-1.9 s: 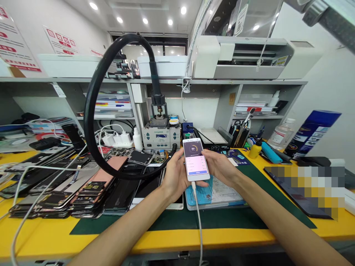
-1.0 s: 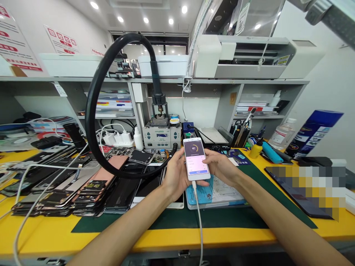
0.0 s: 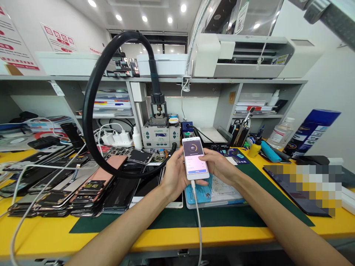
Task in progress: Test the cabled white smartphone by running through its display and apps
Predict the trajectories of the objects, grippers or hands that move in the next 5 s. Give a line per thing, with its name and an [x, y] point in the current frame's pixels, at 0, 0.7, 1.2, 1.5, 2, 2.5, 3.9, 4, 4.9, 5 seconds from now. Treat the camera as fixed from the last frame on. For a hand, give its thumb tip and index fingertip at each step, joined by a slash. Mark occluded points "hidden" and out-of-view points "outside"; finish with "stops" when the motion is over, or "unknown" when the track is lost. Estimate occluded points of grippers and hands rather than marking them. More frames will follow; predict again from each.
right hand: [198, 156]/[192, 152] [201, 156]/[191, 151] [200, 160]/[191, 151] [201, 164]/[192, 153] [201, 168]/[191, 154] [200, 167]/[191, 153] [200, 153]/[191, 152] [200, 153]/[191, 152] [201, 163]/[191, 153] [201, 164]/[191, 153]

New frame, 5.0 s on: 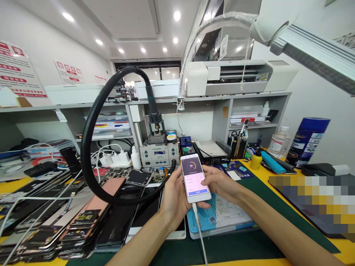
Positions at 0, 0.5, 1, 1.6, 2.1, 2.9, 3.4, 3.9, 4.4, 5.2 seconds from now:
right hand: [201, 184]/[190, 171] [202, 187]/[190, 172] [202, 188]/[191, 173] [196, 180]/[191, 172] [195, 181]/[190, 172] [198, 170]/[191, 172] [197, 174]/[190, 172] [199, 170]/[190, 169] [200, 167]/[189, 169] [201, 165]/[189, 169]

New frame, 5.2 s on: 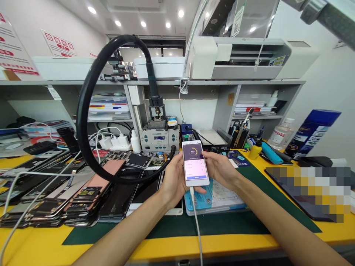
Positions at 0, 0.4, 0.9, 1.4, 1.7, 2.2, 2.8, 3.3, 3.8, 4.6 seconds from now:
left hand: [184, 152]/[200, 154] [184, 152]/[200, 154] [185, 153]/[200, 153] [189, 156]/[200, 155] [190, 159]/[200, 156] [194, 163]/[198, 157] [195, 165]/[199, 157] [190, 157]/[200, 156] [188, 155]/[199, 154] [188, 155]/[199, 154]

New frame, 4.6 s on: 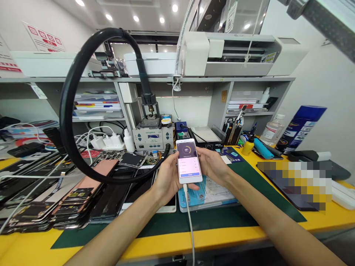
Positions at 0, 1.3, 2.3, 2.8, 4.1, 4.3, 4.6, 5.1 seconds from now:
right hand: [195, 147]/[182, 152] [195, 147]/[182, 151] [191, 167]/[184, 157] [190, 169]/[184, 157] [192, 154]/[183, 154] [193, 151]/[183, 153] [192, 152]/[183, 154] [188, 160]/[183, 156]

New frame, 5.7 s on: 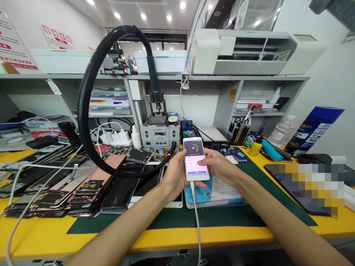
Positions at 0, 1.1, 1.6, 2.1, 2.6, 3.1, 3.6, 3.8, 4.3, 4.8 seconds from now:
left hand: [188, 150]/[200, 149] [189, 152]/[201, 151] [197, 162]/[200, 153] [191, 156]/[200, 155] stops
right hand: [196, 161]/[191, 153] [197, 160]/[192, 154] [201, 154]/[191, 150] [199, 158]/[192, 153] [199, 162]/[191, 153] stops

